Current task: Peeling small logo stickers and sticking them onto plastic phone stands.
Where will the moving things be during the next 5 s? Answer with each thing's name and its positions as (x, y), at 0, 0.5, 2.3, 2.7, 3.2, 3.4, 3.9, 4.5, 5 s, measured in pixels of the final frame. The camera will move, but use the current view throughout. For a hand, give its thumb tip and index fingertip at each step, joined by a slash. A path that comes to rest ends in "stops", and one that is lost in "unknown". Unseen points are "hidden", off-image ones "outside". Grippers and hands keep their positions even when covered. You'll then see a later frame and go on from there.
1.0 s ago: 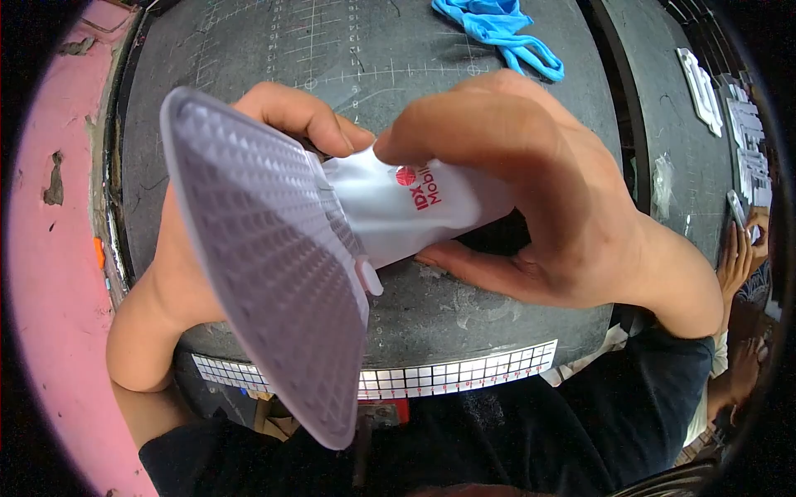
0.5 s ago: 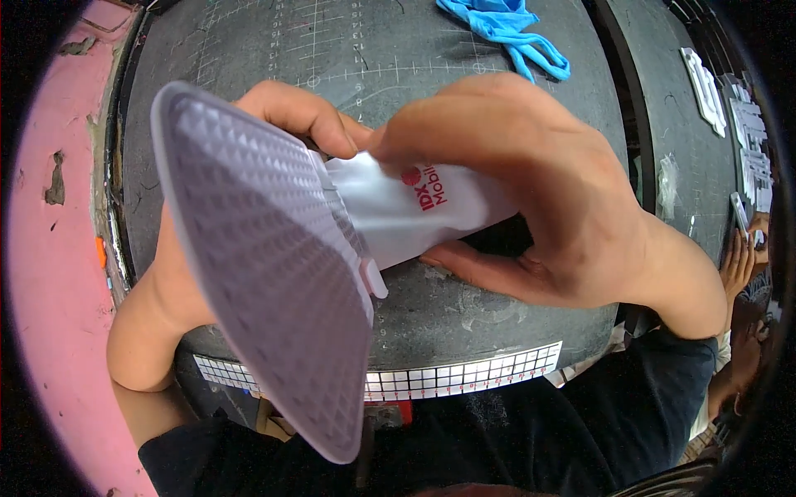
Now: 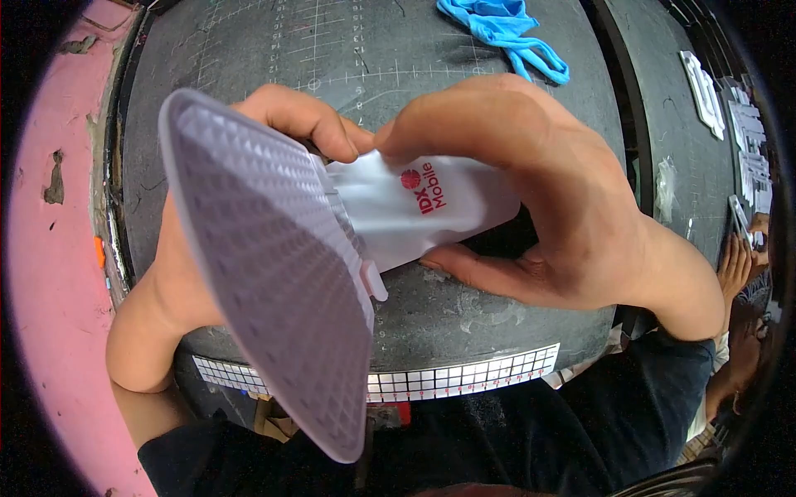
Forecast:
left hand: (352, 284)/(343, 159) (350, 282)/(337, 157) (340, 251)/(339, 148) (356, 293)/(331, 164) (354, 277)/(338, 167) (350, 276)/(333, 167) (358, 283)/(338, 168) (344, 250)/(348, 157) (346, 244)/(344, 152)
right hand: (449, 244)/(387, 142) (453, 243)/(397, 140) (452, 240)/(412, 123) (456, 243)/(450, 115) (464, 171)/(449, 142) (463, 169)/(456, 148) (456, 167)/(459, 147) (460, 166)/(460, 151) (463, 165)/(463, 150)

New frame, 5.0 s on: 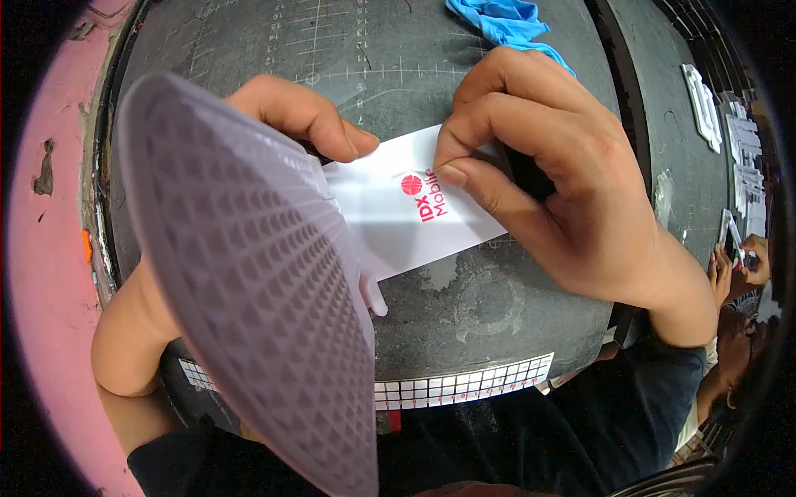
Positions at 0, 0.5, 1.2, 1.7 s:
white plastic phone stand: (316, 253) (317, 259) (322, 249) (343, 235)
left hand: (344, 249)/(343, 150) (345, 220)/(340, 146) (353, 273)/(344, 147) (352, 277)/(327, 144)
right hand: (466, 170)/(468, 154) (470, 161)/(475, 145) (482, 171)/(464, 148) (467, 194)/(417, 157)

